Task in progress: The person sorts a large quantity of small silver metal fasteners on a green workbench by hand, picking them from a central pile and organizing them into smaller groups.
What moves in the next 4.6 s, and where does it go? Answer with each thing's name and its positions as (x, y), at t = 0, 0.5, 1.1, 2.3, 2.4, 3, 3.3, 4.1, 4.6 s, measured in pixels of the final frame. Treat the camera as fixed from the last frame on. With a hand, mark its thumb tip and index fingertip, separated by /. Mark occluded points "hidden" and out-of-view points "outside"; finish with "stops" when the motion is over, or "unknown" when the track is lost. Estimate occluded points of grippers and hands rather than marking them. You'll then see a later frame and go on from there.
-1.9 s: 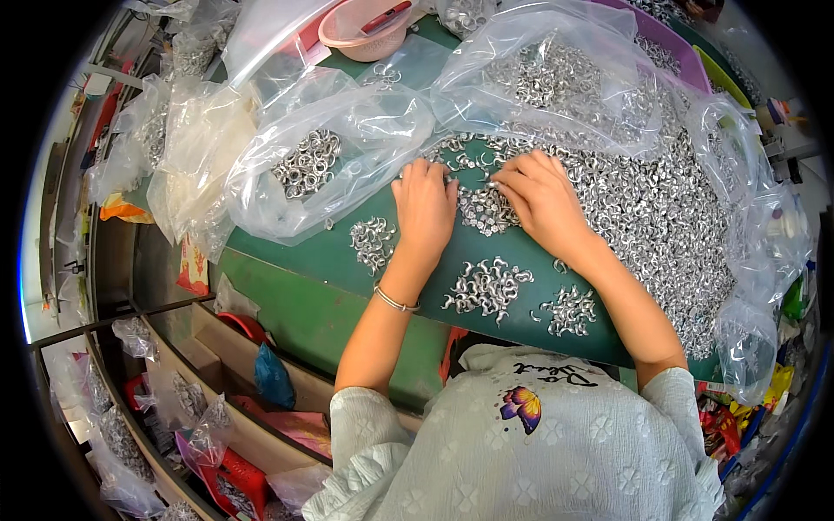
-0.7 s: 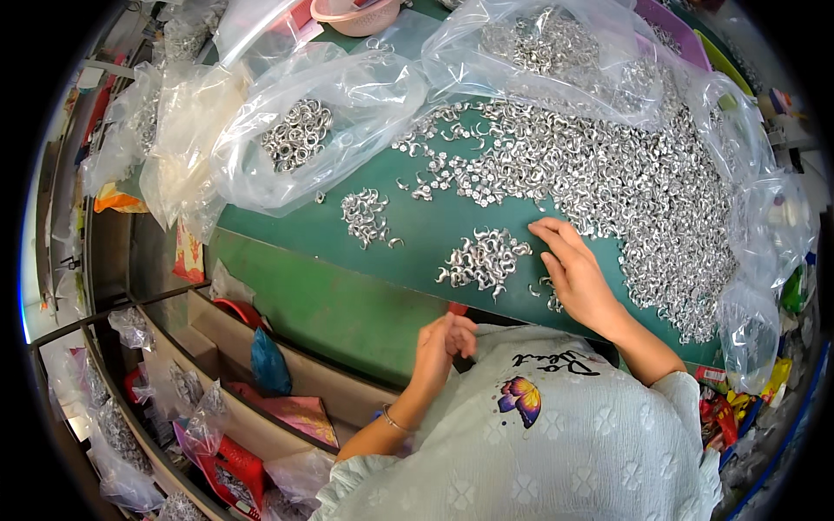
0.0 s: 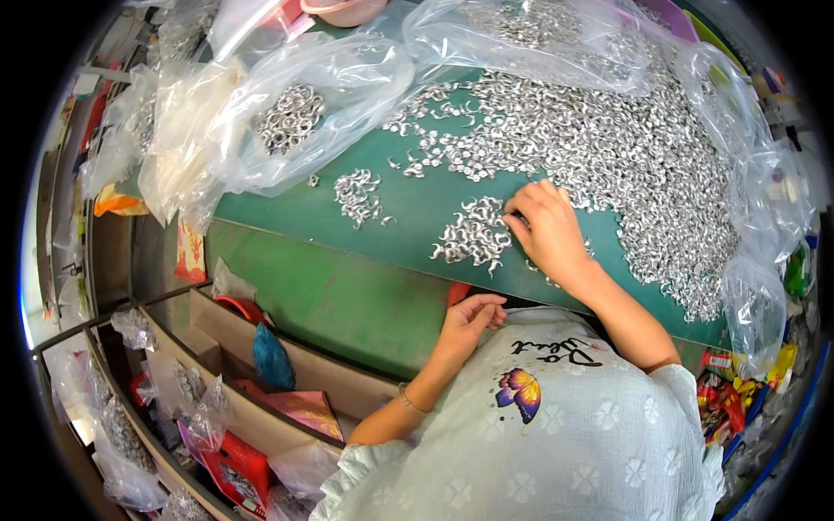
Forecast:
left hand: (493, 306)/(505, 302) (445, 261)/(470, 247) (433, 175)/(437, 146) (506, 253)/(514, 234) (508, 254)/(515, 235) (538, 321)/(549, 323) (526, 319)/(538, 323) (352, 205)/(357, 180) (533, 284)/(543, 260)
right hand: (508, 220)/(511, 213) (482, 262)/(473, 244) (582, 218)/(577, 210) (572, 261)/(566, 245) (579, 262)/(569, 248) (545, 253)/(547, 242) (527, 257)/(526, 251) (617, 240)/(611, 232) (579, 257)/(577, 245)

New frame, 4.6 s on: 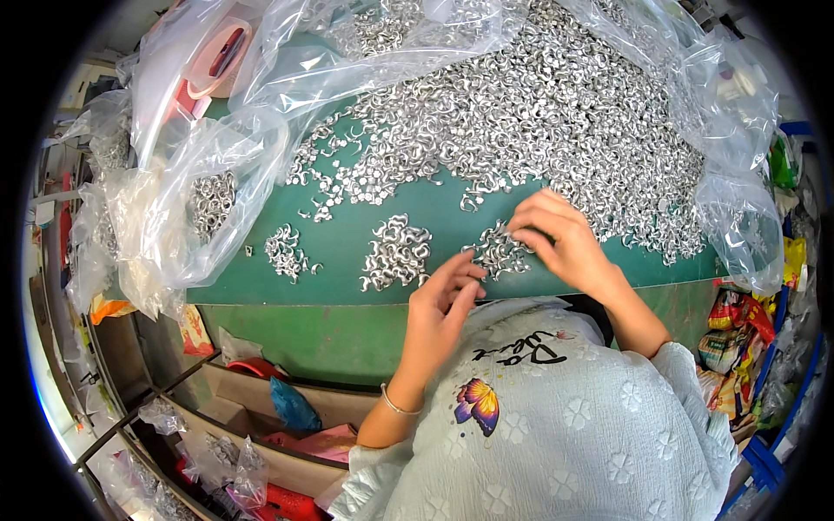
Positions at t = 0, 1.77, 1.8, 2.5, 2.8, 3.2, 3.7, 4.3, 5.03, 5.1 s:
small bunch of silver fasteners: (500, 251) (500, 251) (500, 251) (500, 251) (491, 261) (493, 279) (490, 305) (486, 312) (491, 323) (491, 324)
left hand: (471, 284)/(476, 256) (489, 294)/(516, 292) (487, 287)/(516, 285) (290, 262)/(286, 232) (476, 297)/(507, 298) (466, 258)/(528, 272) (476, 274)/(499, 279) (482, 289)/(499, 293) (496, 295)/(509, 312) (496, 296)/(508, 313)
right hand: (515, 240)/(508, 229) (526, 271)/(531, 266) (521, 281)/(524, 275) (540, 230)/(521, 221) (506, 255)/(487, 237) (495, 291)/(467, 267) (504, 349)/(482, 336) (466, 242)/(460, 231) (489, 214)/(485, 177) (484, 227)/(476, 186)

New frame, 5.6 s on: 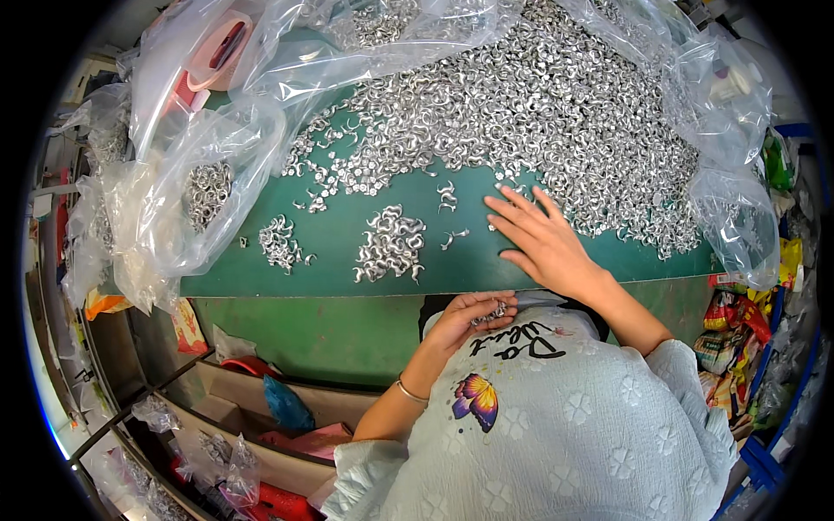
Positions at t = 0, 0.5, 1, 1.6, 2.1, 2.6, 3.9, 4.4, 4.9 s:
right hand: (511, 247)/(498, 216) (493, 220)/(482, 194) (478, 218)/(459, 202) (455, 238)/(443, 206) (450, 249)/(448, 232) (467, 223)/(462, 213) (448, 212)/(446, 201) (532, 207)/(529, 193) (537, 215)/(539, 205)

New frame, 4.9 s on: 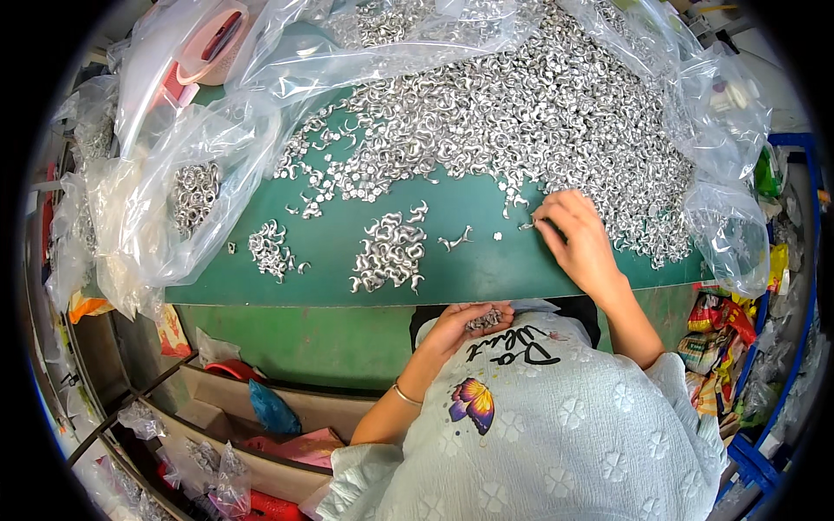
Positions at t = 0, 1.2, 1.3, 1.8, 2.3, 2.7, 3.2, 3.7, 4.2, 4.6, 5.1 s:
small bunch of silver fasteners: (483, 320) (486, 289) (483, 282) (447, 274) (451, 329) (449, 323) (456, 321) (454, 319) (442, 324) (427, 323) (417, 324)
left hand: (488, 302)/(504, 303) (507, 281)/(508, 275) (504, 274)/(505, 268) (458, 265)/(441, 240) (478, 318)/(489, 313) (477, 309)/(490, 312) (480, 308)/(494, 312) (478, 306)/(493, 310) (465, 308)/(480, 312) (450, 308)/(468, 311) (439, 306)/(458, 309)
right hand: (538, 224)/(540, 214) (545, 241)/(542, 214) (533, 247)/(527, 222) (466, 234)/(462, 213) (469, 250)/(466, 233) (467, 248)/(460, 238) (465, 254)/(444, 243) (378, 247)/(368, 244) (323, 208)/(318, 203) (332, 202)/(332, 195) (300, 215)/(300, 209)

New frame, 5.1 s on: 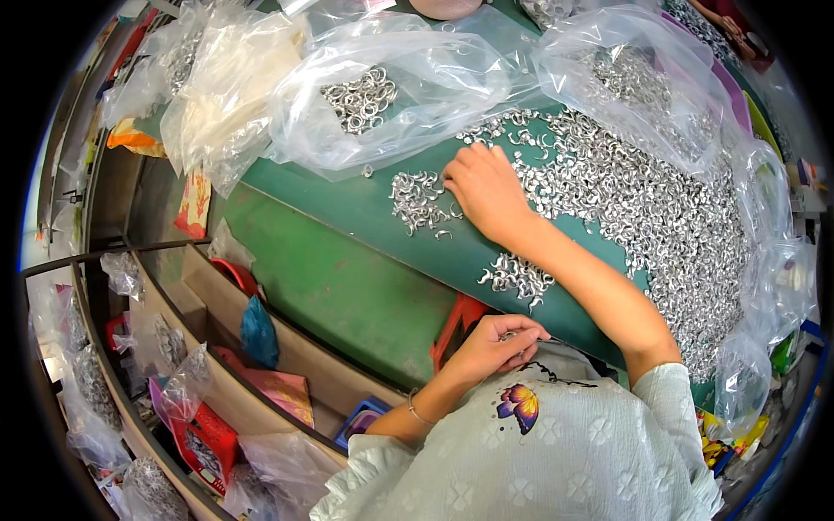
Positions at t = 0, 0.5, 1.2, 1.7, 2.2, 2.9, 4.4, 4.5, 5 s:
small bunch of silver fasteners: (507, 336) (507, 335) (517, 338) (518, 336) (535, 322) (559, 301) (733, 258) (736, 259) (708, 253)
left hand: (537, 330)/(547, 340) (537, 328)/(547, 338) (546, 334)/(555, 343) (547, 332)/(557, 342) (540, 332)/(550, 338) (573, 267)/(584, 289) (743, 227)/(756, 240) (748, 230)/(757, 239) (715, 227)/(722, 229)
right hand: (448, 183)/(451, 178) (515, 192)/(516, 181) (475, 154)/(471, 125) (516, 164)/(506, 142) (509, 160)/(497, 137) (590, 281)/(594, 262) (738, 280)/(752, 269) (739, 278)/(750, 269) (758, 275)/(757, 268)

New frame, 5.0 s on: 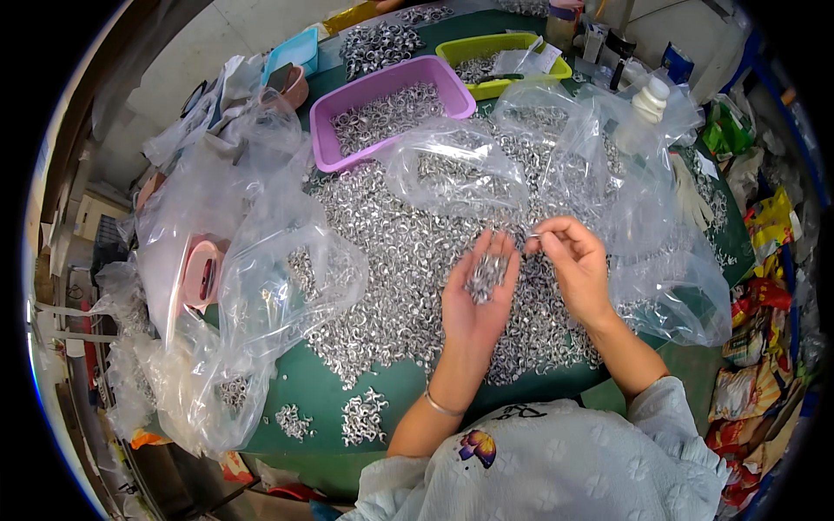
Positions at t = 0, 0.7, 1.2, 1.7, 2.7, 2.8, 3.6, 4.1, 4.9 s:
small bunch of silver fasteners: (486, 275) (470, 310) (462, 307) (437, 170) hidden hidden hidden hidden hidden
single silver fastener: (533, 236) (509, 258) (524, 257) (523, 282) (487, 315) (480, 320) (452, 386) hidden hidden
left hand: (465, 253)/(486, 232) (454, 282)/(469, 291) (447, 282)/(461, 278) (416, 155)/(428, 138) (485, 327)/(485, 307) (478, 331)/(476, 316) (258, 504)/(236, 493) unknown
right hand: (540, 240)/(533, 234) (515, 262)/(511, 248) (533, 255)/(526, 249) (532, 278)/(523, 273) (502, 320)/(487, 307) (499, 330)/(482, 317) (467, 374)/(453, 375) (399, 392)/(389, 384) (383, 402)/(360, 395)

